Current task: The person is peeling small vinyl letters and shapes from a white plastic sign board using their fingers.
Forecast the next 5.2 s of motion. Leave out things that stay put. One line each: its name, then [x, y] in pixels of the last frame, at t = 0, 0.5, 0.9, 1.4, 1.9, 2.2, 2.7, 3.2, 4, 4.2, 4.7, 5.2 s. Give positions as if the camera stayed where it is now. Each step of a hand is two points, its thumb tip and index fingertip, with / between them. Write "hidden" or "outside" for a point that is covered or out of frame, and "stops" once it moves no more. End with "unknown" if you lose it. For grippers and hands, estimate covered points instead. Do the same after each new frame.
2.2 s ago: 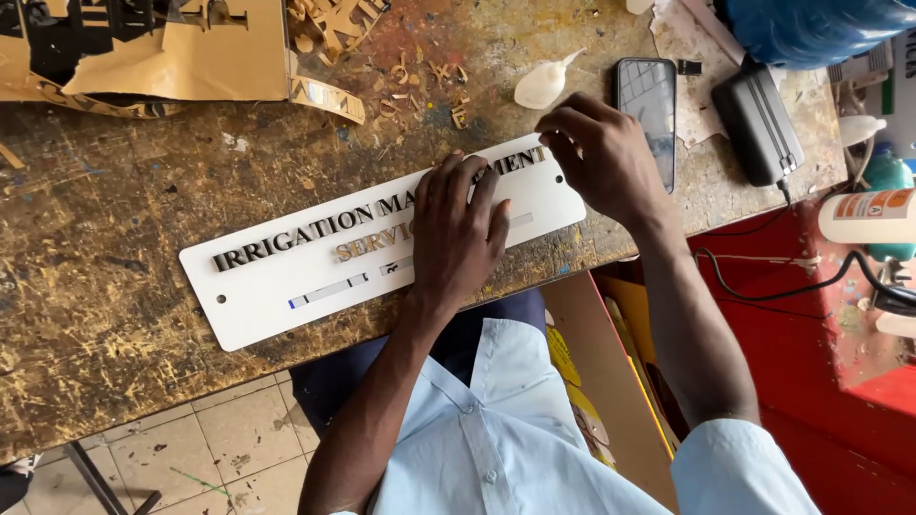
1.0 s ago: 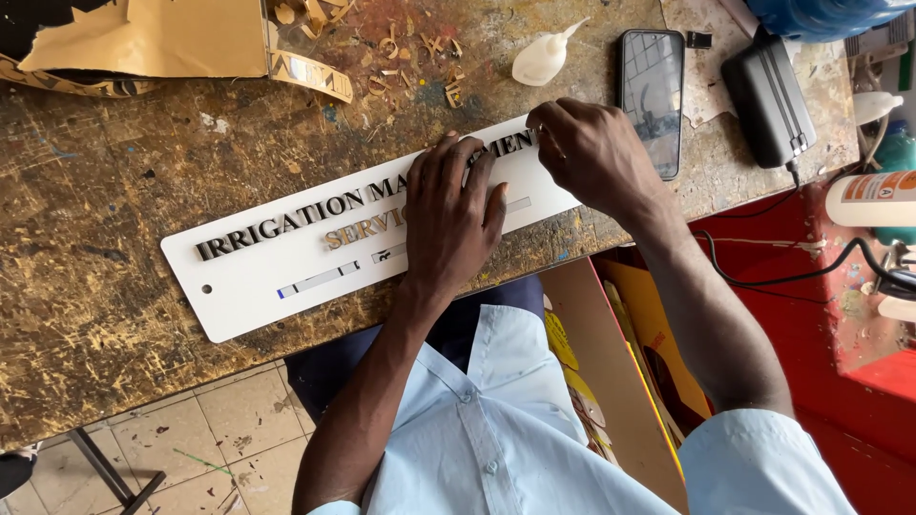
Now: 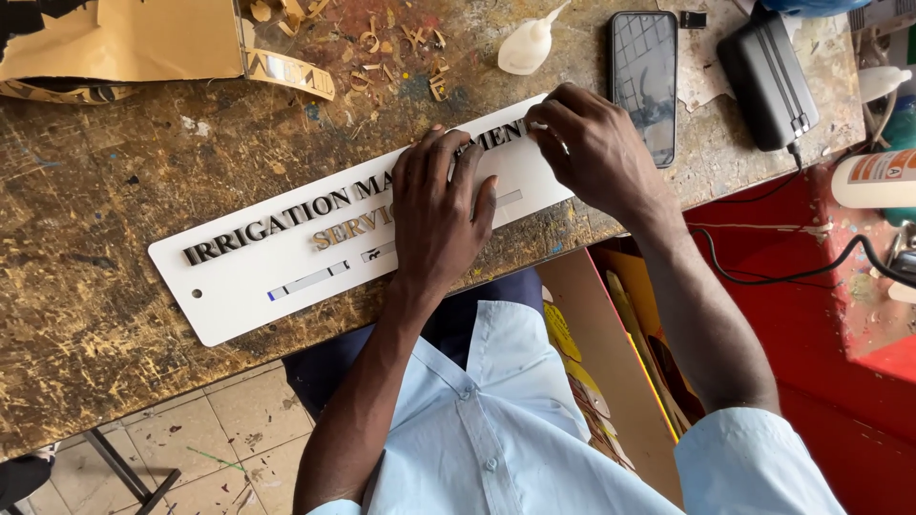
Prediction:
tan letter T backing film: [528, 126] [532, 109] [465, 73] [424, 62] hidden hidden hidden hidden hidden hidden hidden hidden
left hand: [489, 176]/[479, 149] [488, 176]/[479, 152] [486, 176]/[474, 146] [459, 182]/[448, 154] [282, 257]/[271, 242] [283, 260]/[274, 249] [281, 263]/[272, 249] [279, 261]/[274, 246] stops
right hand: [532, 126]/[532, 125] [544, 94]/[542, 103] [469, 68]/[471, 78] [453, 56]/[421, 56] [452, 171]/[441, 175] [456, 190]/[444, 199] stops

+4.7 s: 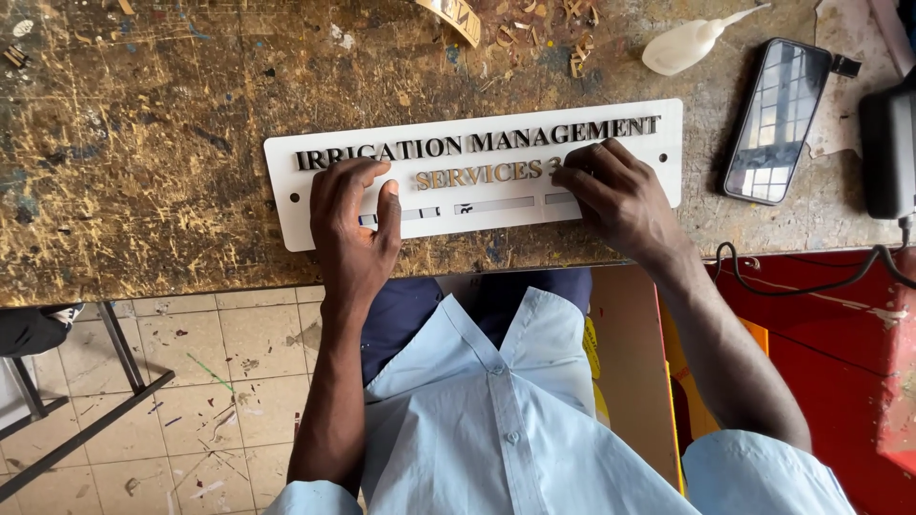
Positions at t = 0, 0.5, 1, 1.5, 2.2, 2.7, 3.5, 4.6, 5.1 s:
tan number 3 backing film: [554, 166] [553, 168] [555, 166] [554, 166] [555, 166] [554, 166] [557, 167] [565, 45] hidden
right hand: [564, 173]/[547, 180] [565, 171]/[551, 179] [565, 173]/[548, 177] [568, 173]/[551, 177] [571, 173]/[552, 176] [571, 176]/[550, 177] [570, 164]/[564, 170] [581, 36]/[561, 40] [573, 72]/[557, 80]

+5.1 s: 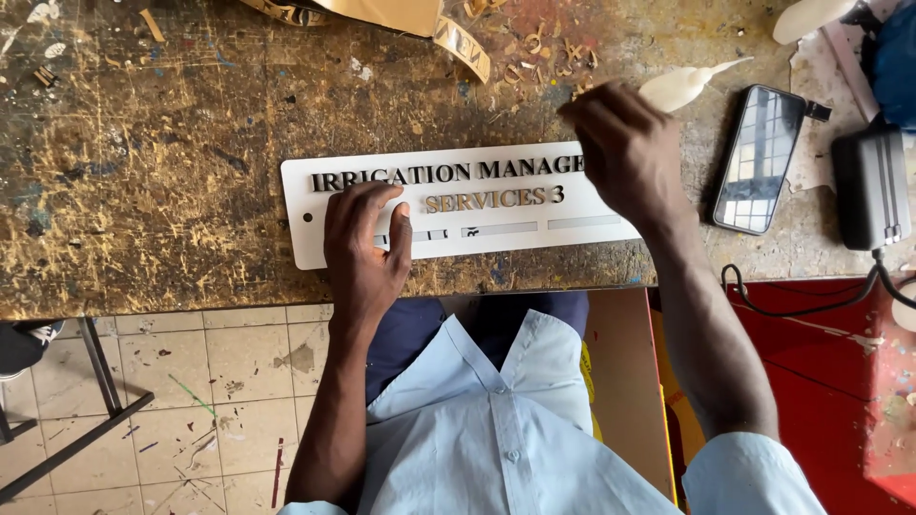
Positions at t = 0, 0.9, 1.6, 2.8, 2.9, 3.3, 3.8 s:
tan letter S backing film: [540, 196] [537, 195] [536, 195] [579, 101] [572, 90] [567, 84] [573, 58]
right hand: [577, 109]/[563, 116] [557, 176]/[557, 187] [552, 178]/[553, 187] [586, 91]/[583, 99] [581, 83]/[572, 86] [592, 71]/[564, 84] [595, 73]/[570, 64]

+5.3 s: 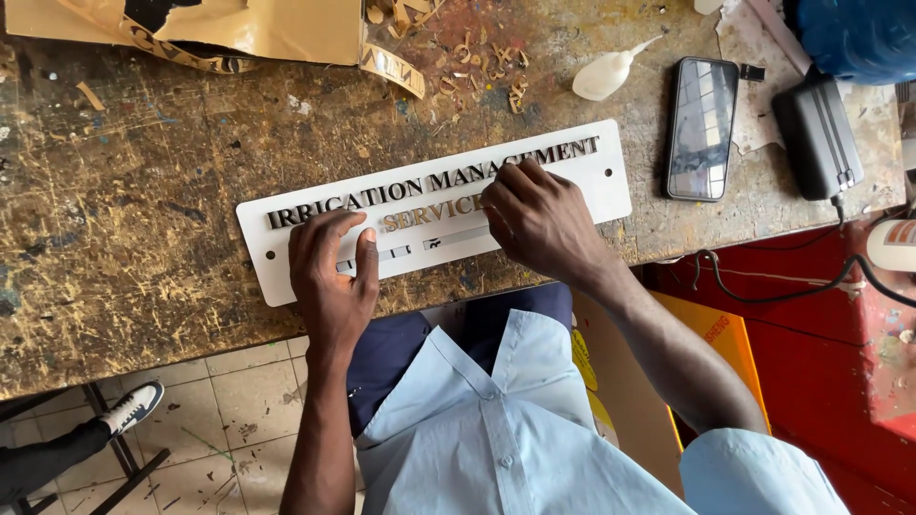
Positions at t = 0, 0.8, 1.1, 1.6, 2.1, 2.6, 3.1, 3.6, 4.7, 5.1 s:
right hand: [490, 205]/[490, 207] [493, 209]/[486, 213] [492, 208]/[484, 212] [492, 208]/[486, 213] [495, 211]/[488, 215] [500, 208]/[494, 203] [532, 120]/[528, 113] [494, 207]/[491, 208] [489, 208]/[491, 207] [488, 205]/[484, 206]

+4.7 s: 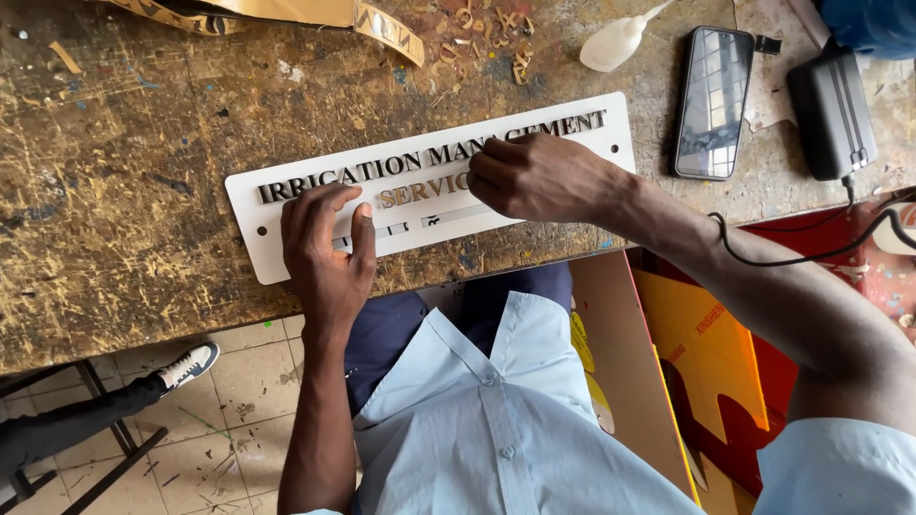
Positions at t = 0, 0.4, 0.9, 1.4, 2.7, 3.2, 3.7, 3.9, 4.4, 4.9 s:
tan letter C backing film: [461, 182] [461, 182] [461, 182] [461, 182] [461, 182] [461, 182] [457, 180] [456, 181] [461, 182] [501, 109]
right hand: [491, 185]/[493, 184] [489, 181]/[486, 183] [485, 182]/[482, 177] [475, 177]/[476, 178] [473, 160]/[476, 168] [474, 163]/[482, 174] [466, 164]/[480, 172] [466, 167]/[480, 174] [472, 165]/[478, 168] [511, 109]/[511, 120]

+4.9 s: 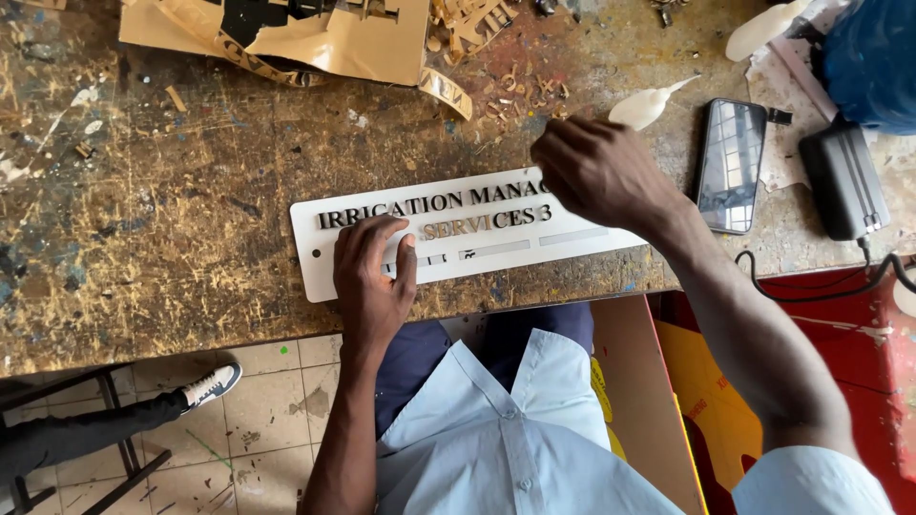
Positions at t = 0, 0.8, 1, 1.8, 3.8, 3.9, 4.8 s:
tan letter C backing film: [538, 159] [548, 132] [545, 131] hidden hidden hidden hidden
right hand: [547, 159]/[546, 169] [559, 118]/[548, 121] [546, 118]/[539, 120] [492, 220]/[495, 223] [488, 235]/[488, 228] [487, 229]/[490, 228] [491, 225]/[496, 229]

